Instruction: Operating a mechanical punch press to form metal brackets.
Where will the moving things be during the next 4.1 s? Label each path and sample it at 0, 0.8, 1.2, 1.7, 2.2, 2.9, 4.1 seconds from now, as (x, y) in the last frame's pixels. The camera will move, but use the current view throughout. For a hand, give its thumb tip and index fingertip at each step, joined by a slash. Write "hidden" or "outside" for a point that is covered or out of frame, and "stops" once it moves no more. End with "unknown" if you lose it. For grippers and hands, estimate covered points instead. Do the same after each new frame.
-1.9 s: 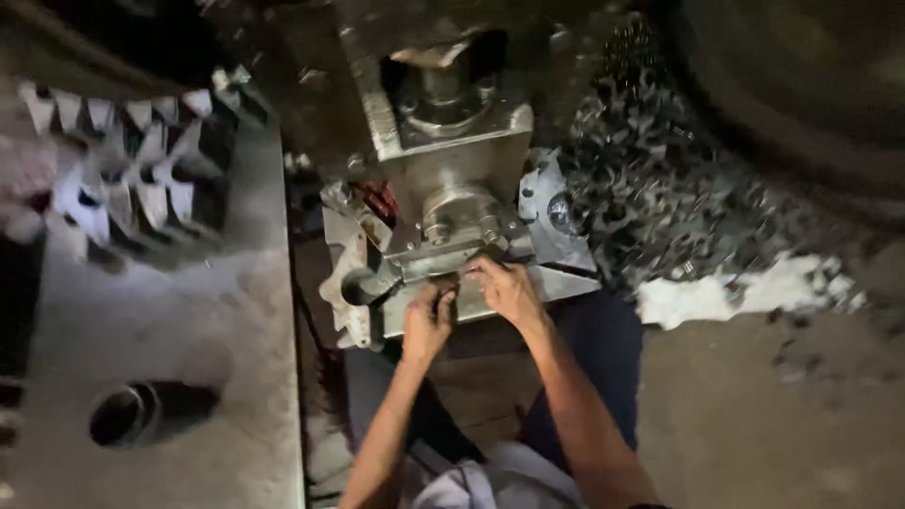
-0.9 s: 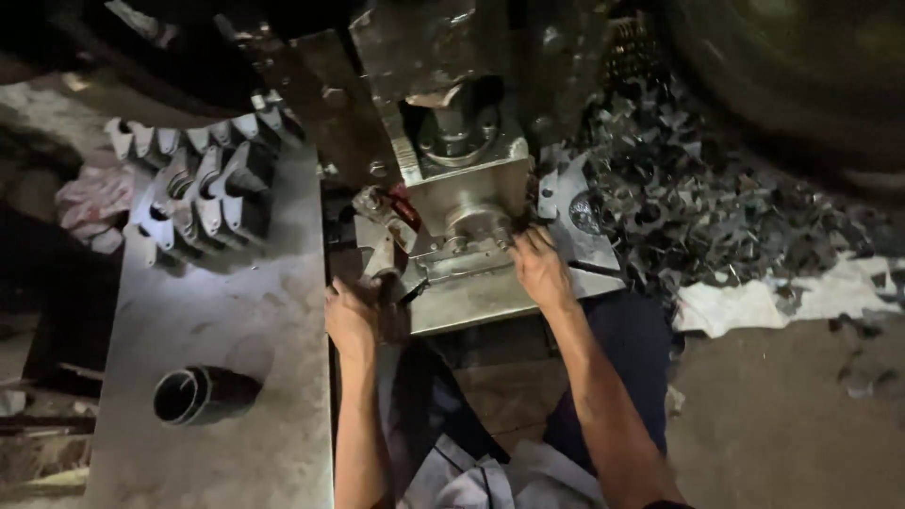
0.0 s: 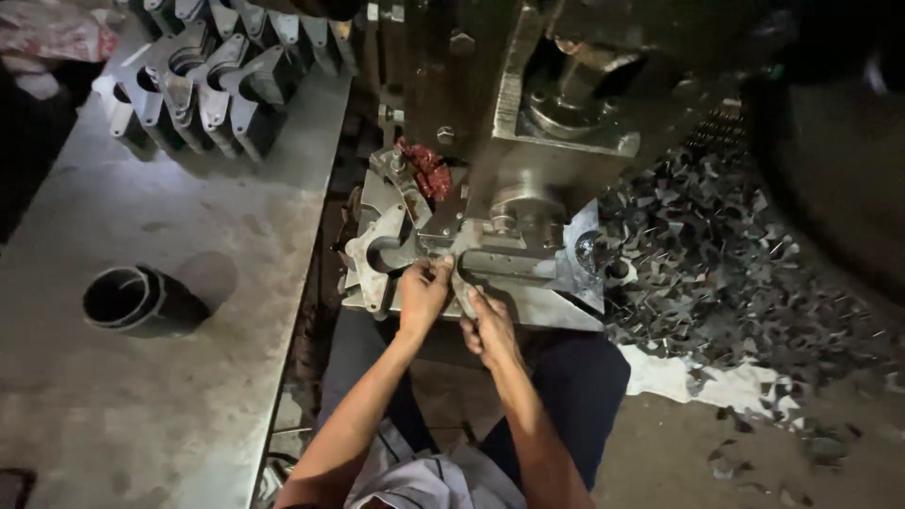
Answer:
gray metal bracket: (454, 264) (467, 262) (498, 275) (500, 276) (520, 276) (525, 257) (408, 368)
left hand: (449, 258)/(443, 273) (455, 286)/(442, 263) (474, 264)/(480, 254) (479, 288)/(486, 280) (488, 296)/(493, 292) (483, 294)/(487, 290) (329, 363)/(320, 350)
right hand: (473, 290)/(465, 304) (533, 265)/(480, 282) (543, 282)/(518, 268) (505, 282)/(497, 275) (522, 298)/(508, 282) (535, 271)/(540, 264) (406, 357)/(397, 321)

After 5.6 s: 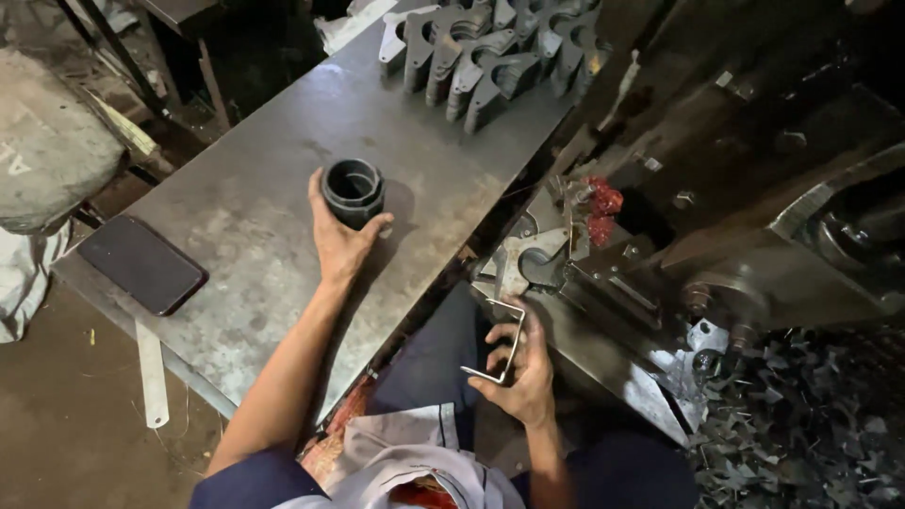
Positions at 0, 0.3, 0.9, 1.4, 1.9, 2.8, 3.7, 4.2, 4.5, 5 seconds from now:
black cylindrical pipe fitting: (353, 194) (430, 247) (461, 283) (463, 287) (465, 300) (463, 288) (471, 286) (411, 221) (333, 185) (354, 162)
gray metal bracket: (513, 344) (513, 316) (500, 308) (498, 309) (503, 304) (499, 298) (505, 299) (501, 320) (457, 359) hidden
left hand: (389, 215)/(315, 168) (436, 277)/(414, 208) (439, 310)/(459, 246) (440, 311)/(462, 249) (437, 320)/(472, 265) (449, 317)/(464, 250) (455, 312)/(476, 251) (429, 257)/(399, 192) (368, 202)/(304, 159) (374, 193)/(301, 156)
right hand: (469, 378)/(516, 301) (467, 344)/(515, 264) (462, 330)/(503, 253) (460, 332)/(499, 255) (462, 334)/(496, 260) (457, 325)/(500, 253) (464, 320)/(514, 256) (452, 345)/(507, 270) (423, 400)/(457, 314) (699, 400)/(763, 417)

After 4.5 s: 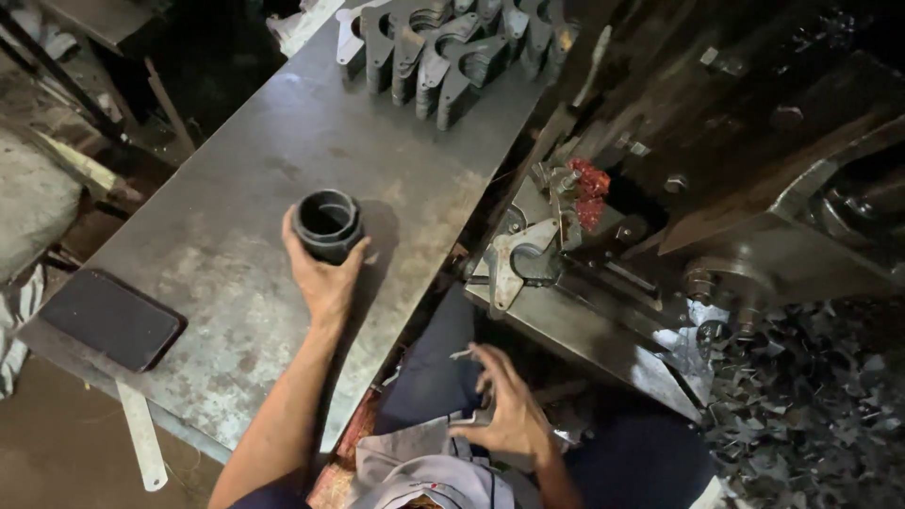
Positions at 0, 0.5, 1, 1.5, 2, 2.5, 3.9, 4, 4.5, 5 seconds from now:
black cylindrical pipe fitting: (330, 226) (337, 199) stops
gray metal bracket: (505, 256) (505, 256) (535, 247) (515, 255) (582, 324) (601, 285) (641, 300) (640, 287) (650, 324) (706, 336)
left hand: (368, 239)/(296, 204) (377, 234)/(299, 214) (517, 254)/(493, 224) (507, 213)/(499, 218) (570, 319)/(544, 328) (560, 338)/(559, 337) (597, 309)/(623, 284) (596, 298)/(615, 281) (591, 325)/(600, 318) (573, 343)/(581, 343)
right hand: (453, 436)/(474, 343) (719, 391)/(781, 400) (534, 396)/(547, 376) (524, 394)/(536, 377) (586, 357)/(554, 353) (608, 305)/(590, 318) (644, 318)/(622, 305) (663, 320)/(640, 298) (618, 323)/(616, 314) (645, 336)/(647, 325)

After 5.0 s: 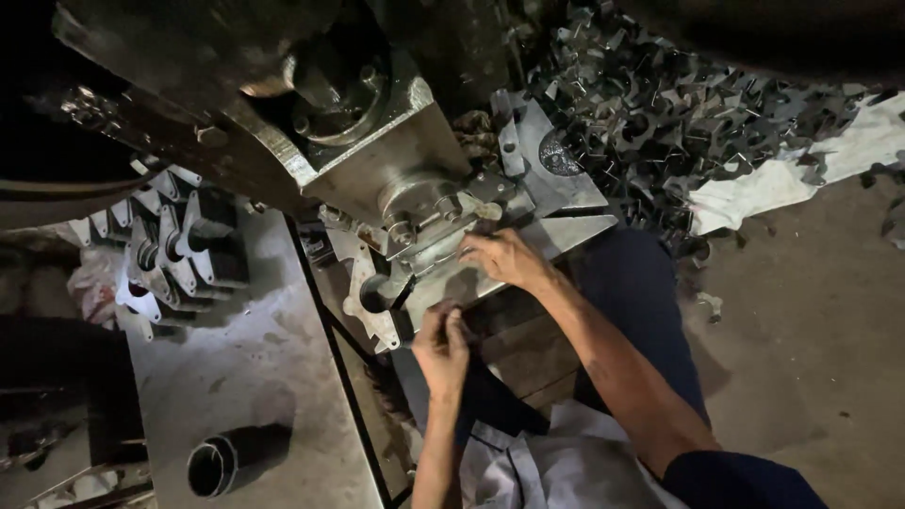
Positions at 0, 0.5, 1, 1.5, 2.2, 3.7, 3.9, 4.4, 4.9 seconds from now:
gray metal bracket: (479, 216) (477, 212) (529, 208) hidden hidden hidden hidden hidden hidden
gray metal bracket: (359, 303) (359, 301) (373, 319) (426, 262) (420, 254) (471, 217) stops
gray metal bracket: hidden hidden (342, 305) (342, 305) (342, 305) (342, 305) (342, 305) (342, 305) (364, 317)
left hand: (455, 314)/(460, 305) (361, 302)/(352, 325) (356, 310)/(357, 314) (408, 249)/(419, 271) (436, 299)/(435, 298) (474, 309)/(480, 305) (481, 315)/(487, 312) (378, 308)/(360, 297) (345, 310)/(340, 324)
right hand: (474, 250)/(462, 247) (464, 239)/(471, 212) (529, 202)/(530, 191) (443, 270)/(450, 291) (445, 266)/(450, 287) (467, 258)/(450, 248) (461, 254)/(451, 248) (462, 254)/(449, 244) (458, 228)/(466, 218)

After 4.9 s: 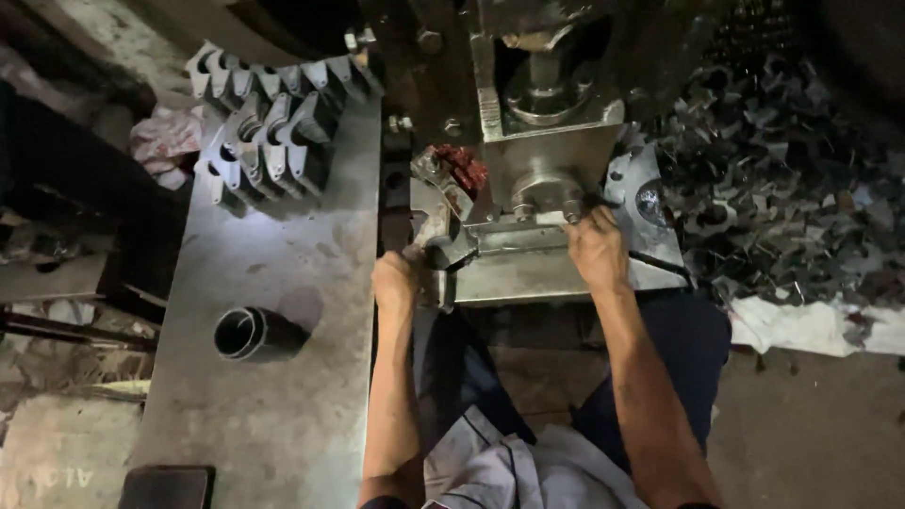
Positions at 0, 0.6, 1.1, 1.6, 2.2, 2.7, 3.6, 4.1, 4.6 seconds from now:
gray metal bracket: (573, 215) (665, 252) hidden hidden hidden hidden hidden hidden hidden
gray metal bracket: (427, 269) (487, 277) (507, 256) (506, 251) (538, 244) (534, 259) (590, 235) (536, 228) hidden
rusty metal bracket: (431, 228) (431, 228) (431, 228) (431, 228) (431, 228) (431, 228) (431, 228) (427, 272) (484, 273)
left hand: (412, 255)/(400, 266) (479, 274)/(472, 287) (508, 262)/(512, 281) (518, 298)/(515, 298) (519, 259)/(518, 231) (526, 276)/(531, 267) (499, 298)/(500, 284) (410, 259)/(404, 267) (481, 265)/(478, 277)
right hand: (565, 224)/(577, 218) (685, 246)/(662, 245) (528, 271)/(529, 293) (529, 264)/(524, 286) (577, 248)/(552, 257) (542, 282)/(534, 279) (561, 257)/(561, 244) (551, 238)/(554, 237) (619, 258)/(601, 253)

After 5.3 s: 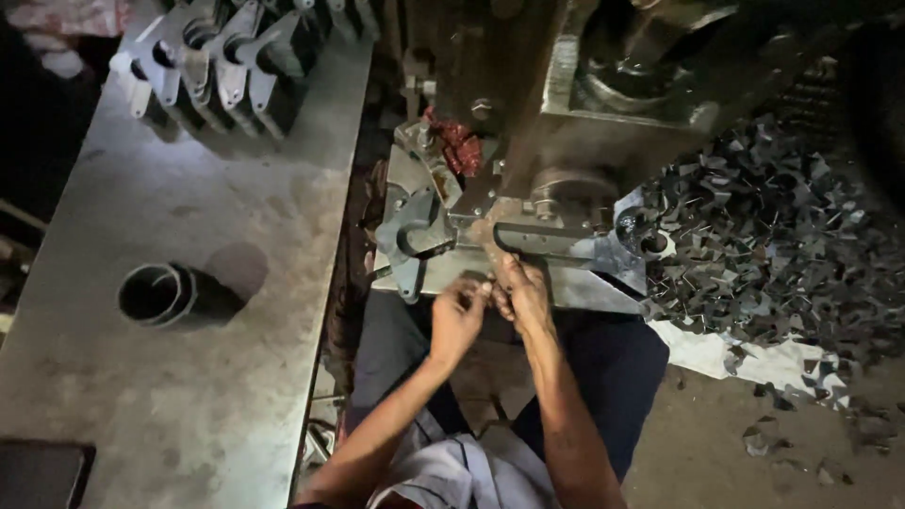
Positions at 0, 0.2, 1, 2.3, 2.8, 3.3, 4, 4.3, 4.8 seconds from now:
rusty metal bracket: (485, 235) (487, 231) (516, 234) (581, 243) (524, 228) hidden hidden hidden hidden
dark gray metal bracket: (393, 242) (393, 242) (393, 242) (393, 242) (396, 246) (475, 261) (479, 238) (481, 235) (521, 247)
left hand: (485, 288)/(479, 293) (492, 308)/(494, 311) (499, 260)/(505, 241) (458, 276)/(450, 252) (390, 227)/(366, 237) (464, 251)/(450, 267) (472, 248)/(464, 260) (481, 304)/(480, 300) (500, 256)/(506, 229)
right hand: (509, 254)/(499, 272) (509, 253)/(496, 273) (563, 258)/(542, 246) (541, 262)/(561, 239) (523, 260)/(531, 255) (561, 283)/(524, 278) (499, 258)/(491, 274) (500, 256)/(490, 273) (549, 257)/(529, 258)

